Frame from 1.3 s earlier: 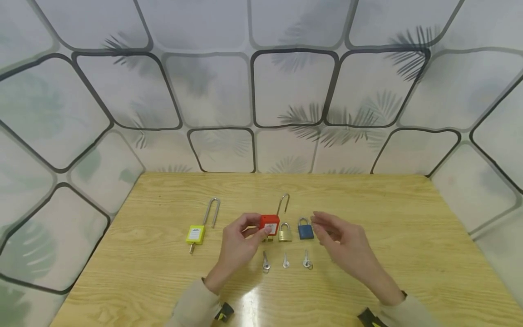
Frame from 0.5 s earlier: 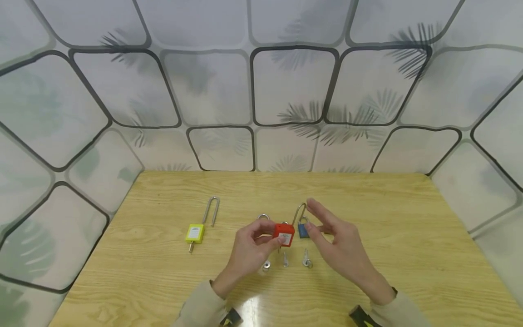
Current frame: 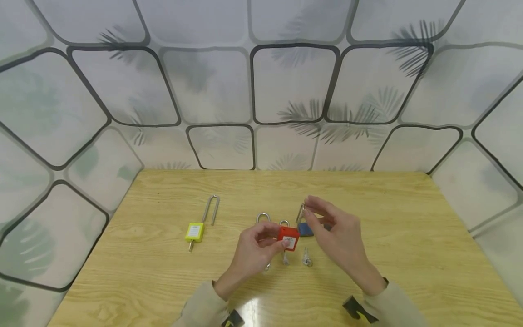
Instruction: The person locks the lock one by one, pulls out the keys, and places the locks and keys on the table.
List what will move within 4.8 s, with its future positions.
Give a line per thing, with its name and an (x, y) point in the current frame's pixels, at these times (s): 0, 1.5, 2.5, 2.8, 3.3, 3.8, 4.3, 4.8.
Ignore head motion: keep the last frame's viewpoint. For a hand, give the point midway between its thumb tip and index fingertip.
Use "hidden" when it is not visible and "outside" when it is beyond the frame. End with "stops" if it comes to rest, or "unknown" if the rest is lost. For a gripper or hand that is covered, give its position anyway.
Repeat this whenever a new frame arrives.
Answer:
red padlock: (288, 238) (290, 239) (287, 239) (277, 226) stops
left hand: (285, 236) (287, 237) (284, 236) (273, 224) (269, 220) stops
right hand: (304, 207) (296, 212) (292, 218) (293, 222) (278, 244) stops

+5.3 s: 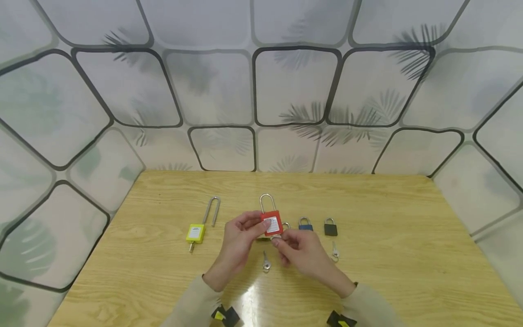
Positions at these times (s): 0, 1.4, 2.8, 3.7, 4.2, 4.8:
red padlock: (272, 223) (234, 204) (207, 213) (228, 222) (240, 230) (244, 231)
silver key of the red padlock: (275, 238) (272, 245) hidden (238, 263) stops
left hand: (267, 219) (228, 199) (202, 207) (224, 216) (236, 223) (239, 225)
right hand: (275, 246) (272, 250) (236, 265) (277, 235) (312, 233) (320, 234)

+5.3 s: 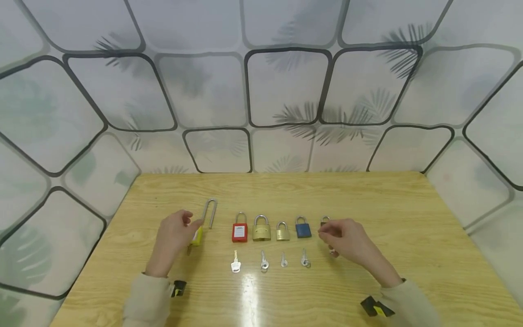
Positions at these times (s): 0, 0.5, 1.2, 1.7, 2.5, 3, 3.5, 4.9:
yellow long-shackle padlock: (197, 236) (195, 233) (198, 236) (198, 238) (196, 233) (205, 223) (231, 228) (264, 242)
left hand: (199, 219) (196, 233) (198, 240) (193, 240) (195, 232) (205, 224) (233, 229) (268, 246)
right hand: (319, 234) (318, 236) (319, 239) (318, 241) (317, 242) (315, 240) (313, 232) (308, 221)

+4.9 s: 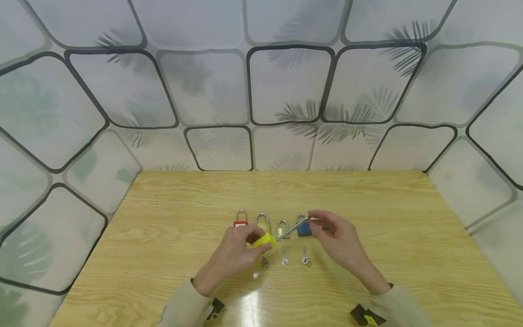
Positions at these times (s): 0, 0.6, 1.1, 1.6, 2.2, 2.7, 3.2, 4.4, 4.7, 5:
yellow long-shackle padlock: (265, 241) (271, 244) (273, 247) (275, 248) (277, 249) (276, 249) (274, 244) (265, 228) stops
silver key of the yellow padlock: hidden hidden (258, 269) hidden hidden hidden (273, 261) (268, 244) stops
left hand: (269, 244) (272, 245) (274, 244) (274, 244) (275, 244) (274, 244) (271, 240) (260, 225) stops
right hand: (309, 220) (307, 214) (302, 208) (295, 202) (292, 206) (289, 208) (285, 208) (272, 248) stops

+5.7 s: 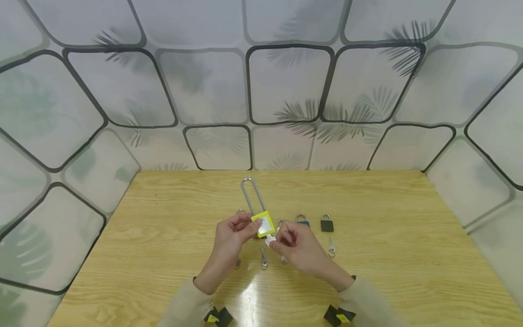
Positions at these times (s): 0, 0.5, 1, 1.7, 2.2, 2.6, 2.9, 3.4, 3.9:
yellow long-shackle padlock: (263, 224) (230, 208) (221, 218) (191, 218) (190, 218) (194, 220) (196, 220) (203, 221) (212, 227)
silver key of the yellow padlock: (270, 240) (275, 243) (267, 244) (226, 259) (215, 258) (212, 266) stops
left hand: (256, 217) (226, 205) (216, 213) (188, 214) (186, 214) (190, 216) (191, 216) (199, 217) (209, 224)
right hand: (281, 247) (282, 253) (265, 255) (226, 269) (213, 269) (214, 271) (213, 270) (221, 267) (256, 260)

